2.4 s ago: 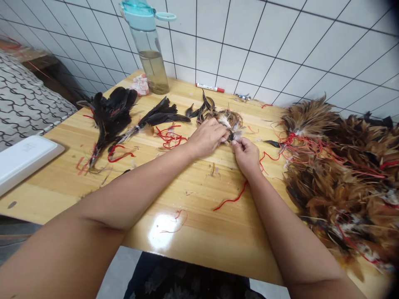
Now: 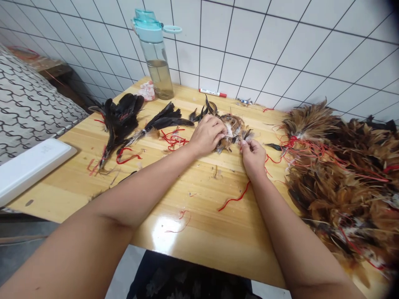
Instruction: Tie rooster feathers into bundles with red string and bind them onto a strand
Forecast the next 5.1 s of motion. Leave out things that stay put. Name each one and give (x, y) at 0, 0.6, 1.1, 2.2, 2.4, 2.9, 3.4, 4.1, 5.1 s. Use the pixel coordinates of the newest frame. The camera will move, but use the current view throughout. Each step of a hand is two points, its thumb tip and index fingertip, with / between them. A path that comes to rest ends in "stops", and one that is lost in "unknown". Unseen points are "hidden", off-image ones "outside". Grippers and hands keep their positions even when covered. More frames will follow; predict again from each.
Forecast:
small bunch of brown feathers: (244, 136) (238, 139) (239, 138) (241, 137) (242, 137) (238, 138) (233, 139) (242, 136) (241, 136)
left hand: (224, 134)/(224, 136) (229, 140)/(228, 143) (230, 134)/(233, 131) (211, 128)/(213, 128) (212, 139)/(213, 137) (224, 138)/(223, 141) (228, 142)/(226, 143) (220, 136)/(218, 138) (209, 142)/(208, 144)
right hand: (241, 140)/(239, 146) (235, 144)/(235, 151) (233, 144)/(232, 148) (236, 141)/(234, 146) (238, 141)/(235, 146) (235, 144)/(234, 150) (229, 147)/(229, 151) (236, 141)/(233, 146) (236, 142)/(235, 149)

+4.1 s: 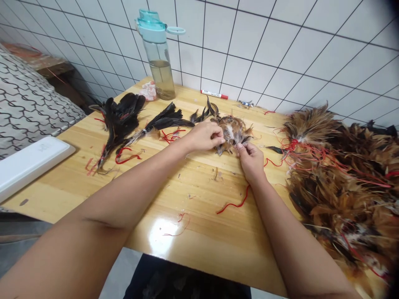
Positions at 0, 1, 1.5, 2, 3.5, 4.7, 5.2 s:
small bunch of brown feathers: (243, 138) (242, 138) (241, 137) (238, 138) (234, 137) (239, 139) (239, 139)
left hand: (221, 138)/(219, 140) (210, 144)/(209, 145) (227, 139)/(226, 137) (232, 146)/(229, 145) (235, 144)/(228, 144) (205, 137)/(207, 137) (219, 127)/(219, 128)
right hand: (238, 144)/(234, 148) (237, 145)/(236, 151) (236, 144)/(236, 152) (235, 146)/(237, 153) (229, 148)/(228, 148) (234, 144)/(233, 149) (234, 144)/(233, 150)

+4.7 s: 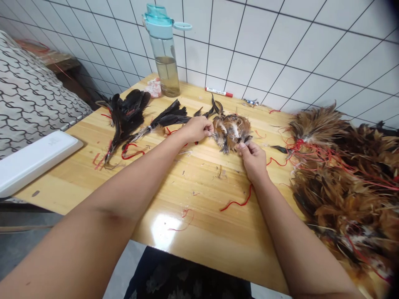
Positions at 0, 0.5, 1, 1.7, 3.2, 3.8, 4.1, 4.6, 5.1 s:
left hand: (209, 135)/(212, 134) (224, 125)/(225, 126) (230, 142)/(232, 145) (225, 125)/(228, 125) (222, 135)/(222, 136) (226, 140)/(227, 142) (225, 142)/(227, 144) (231, 142)/(230, 145) (234, 141)/(234, 144)
right hand: (239, 143)/(237, 148) (239, 142)/(237, 148) (237, 145)/(237, 151) (242, 139)/(239, 146) (238, 142)/(236, 147) (237, 144)/(237, 150) (237, 144)/(237, 151) (229, 150)/(229, 152) (237, 141)/(236, 149)

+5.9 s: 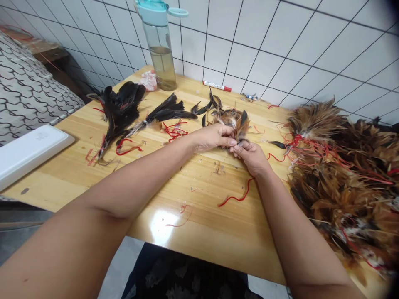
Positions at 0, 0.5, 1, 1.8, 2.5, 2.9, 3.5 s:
small bunch of brown feathers: (241, 130) (240, 128) (241, 126) (239, 128) (243, 126) (249, 127) (245, 126)
left hand: (243, 146)/(235, 145) (243, 143)/(235, 143) (244, 142)/(236, 144) (246, 132)/(235, 137) (242, 134)/(236, 135) (213, 133)/(216, 131) (218, 131)/(221, 132)
right hand: (232, 146)/(231, 151) (232, 144)/(231, 148) (232, 143)/(231, 149) (235, 140)/(236, 146) (235, 139)/(235, 146) (244, 133)/(242, 141) (239, 135)/(237, 144)

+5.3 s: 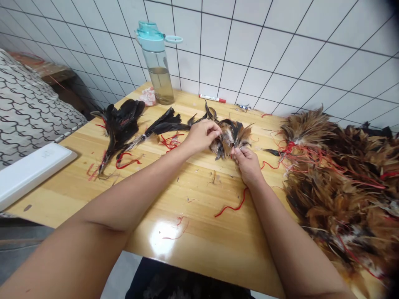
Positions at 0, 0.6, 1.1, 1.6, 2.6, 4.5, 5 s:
small bunch of brown feathers: (240, 138) (231, 140) (230, 138) (226, 143) (242, 140) (246, 137) (245, 137)
dark green-black feathers: hidden (225, 126) (216, 125) (221, 122) (179, 100) (189, 123) (189, 123)
left hand: (219, 134)/(220, 135) (230, 131)/(223, 140) (223, 123)/(218, 130) (227, 127)/(217, 133) (190, 100)/(185, 108) (217, 139)/(218, 142) (223, 142)/(226, 144)
right hand: (233, 146)/(231, 155) (226, 154)/(224, 160) (227, 153)/(225, 158) (223, 158)/(221, 164) (237, 145)/(234, 151) stops

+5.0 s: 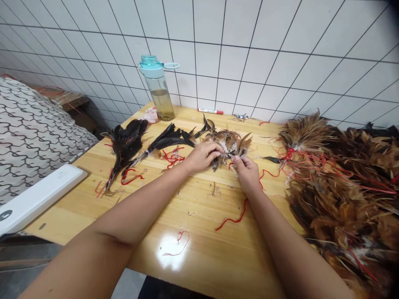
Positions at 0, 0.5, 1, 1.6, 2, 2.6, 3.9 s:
small bunch of brown feathers: (241, 147) (232, 149) (242, 149) (239, 148) (234, 149) (242, 148) (240, 147)
left hand: (220, 153)/(223, 155) (226, 159)/(225, 161) (218, 149)/(222, 149) (222, 156)/(222, 157) (224, 157)/(222, 158) (218, 148)/(223, 145) (223, 152)/(223, 154)
right hand: (234, 155)/(232, 161) (226, 162)/(225, 164) (235, 154)/(232, 159) (233, 157)/(231, 162) (230, 160)/(228, 164) (235, 155)/(234, 159) (233, 155)/(231, 161)

